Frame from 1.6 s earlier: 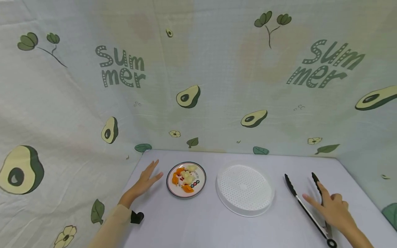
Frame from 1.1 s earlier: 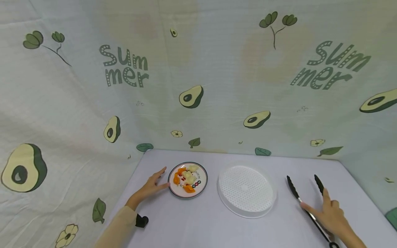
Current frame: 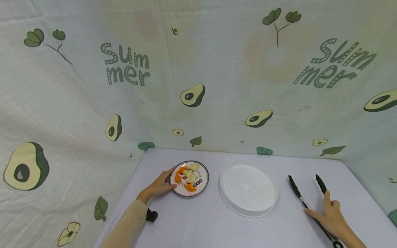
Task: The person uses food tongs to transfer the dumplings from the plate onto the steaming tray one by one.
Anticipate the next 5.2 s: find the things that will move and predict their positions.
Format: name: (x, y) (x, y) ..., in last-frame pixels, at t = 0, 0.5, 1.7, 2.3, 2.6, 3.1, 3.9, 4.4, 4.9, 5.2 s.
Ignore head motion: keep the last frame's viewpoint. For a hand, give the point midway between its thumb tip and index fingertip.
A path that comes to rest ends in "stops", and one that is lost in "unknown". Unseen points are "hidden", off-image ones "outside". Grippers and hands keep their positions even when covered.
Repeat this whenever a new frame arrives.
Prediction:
black-tipped metal tongs: (318, 209) (316, 201) (256, 187) (224, 198) (217, 201) (211, 202) (211, 200) (218, 194) (241, 188) (253, 187)
orange dumpling: (190, 187) (190, 187) (190, 187) (190, 187) (190, 187) (190, 187) (190, 187) (195, 178) (215, 168) (229, 167)
right hand: (324, 202) (321, 193) (255, 182) (221, 195) (212, 199) (206, 201) (205, 200) (213, 191) (236, 183) (249, 182)

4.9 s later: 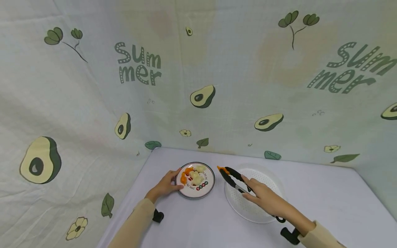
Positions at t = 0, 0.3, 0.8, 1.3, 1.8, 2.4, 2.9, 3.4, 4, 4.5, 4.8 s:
black-tipped metal tongs: (249, 192) (262, 192) (274, 195) (276, 195) (277, 195) (272, 188) (247, 187) (231, 189) (224, 189) stops
orange dumpling: (223, 170) (236, 170) (250, 173) stops
right hand: (244, 186) (257, 187) (270, 190) (272, 191) (273, 190) (267, 184) (242, 182) (224, 187) (217, 189) stops

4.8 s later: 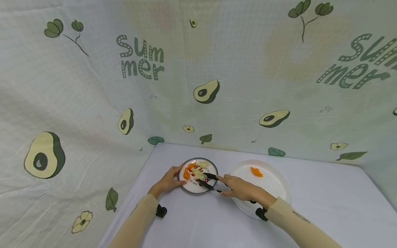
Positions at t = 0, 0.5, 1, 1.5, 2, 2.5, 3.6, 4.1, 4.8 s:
black-tipped metal tongs: (226, 188) (228, 187) (238, 185) (260, 186) (275, 191) (280, 197) (280, 193) (264, 184) (232, 179)
pale yellow dumpling: (202, 176) (203, 174) (212, 170) (231, 167) (246, 170) (251, 177) stops
right hand: (219, 188) (221, 186) (231, 183) (255, 182) (269, 187) (274, 195) (274, 189) (259, 180) (224, 178)

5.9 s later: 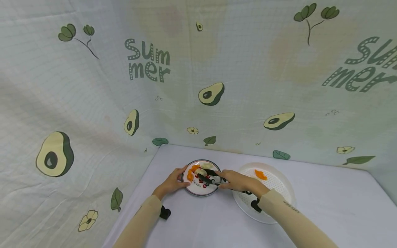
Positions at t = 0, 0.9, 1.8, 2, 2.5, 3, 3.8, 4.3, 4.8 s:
black-tipped metal tongs: (224, 181) (247, 182) (275, 193) (277, 195) (277, 199) (277, 200) (257, 186) (228, 181) (212, 188)
pale yellow dumpling: (202, 172) (217, 168) (242, 175) (244, 178) (247, 183) stops
right hand: (218, 182) (239, 180) (267, 190) (269, 193) (269, 199) (270, 200) (250, 182) (223, 178) (207, 184)

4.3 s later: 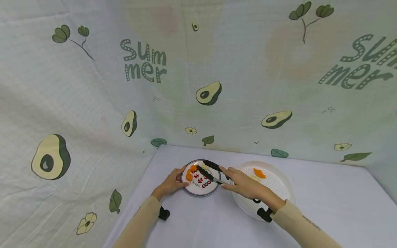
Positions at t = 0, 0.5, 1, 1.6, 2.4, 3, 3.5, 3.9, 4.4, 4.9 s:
black-tipped metal tongs: (226, 180) (211, 187) (207, 192) (207, 190) (210, 189) (223, 192) (246, 198) (264, 203) (275, 214) (278, 218)
orange dumpling: (189, 176) (189, 176) (189, 176) (189, 174) (192, 173) (200, 171) (218, 173) (235, 176) (244, 186) (249, 193)
right hand: (221, 178) (206, 184) (202, 189) (201, 188) (206, 187) (217, 188) (239, 191) (258, 197) (267, 208) (272, 215)

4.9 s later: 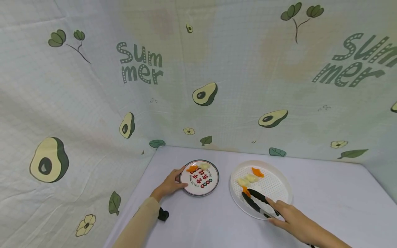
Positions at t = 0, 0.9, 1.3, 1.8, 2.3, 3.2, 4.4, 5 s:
black-tipped metal tongs: (275, 216) (275, 212) (274, 205) (269, 193) (256, 183) (233, 172) (226, 173) (228, 172)
right hand: (269, 213) (267, 210) (266, 202) (262, 188) (251, 179) (226, 171) (221, 173) (222, 172)

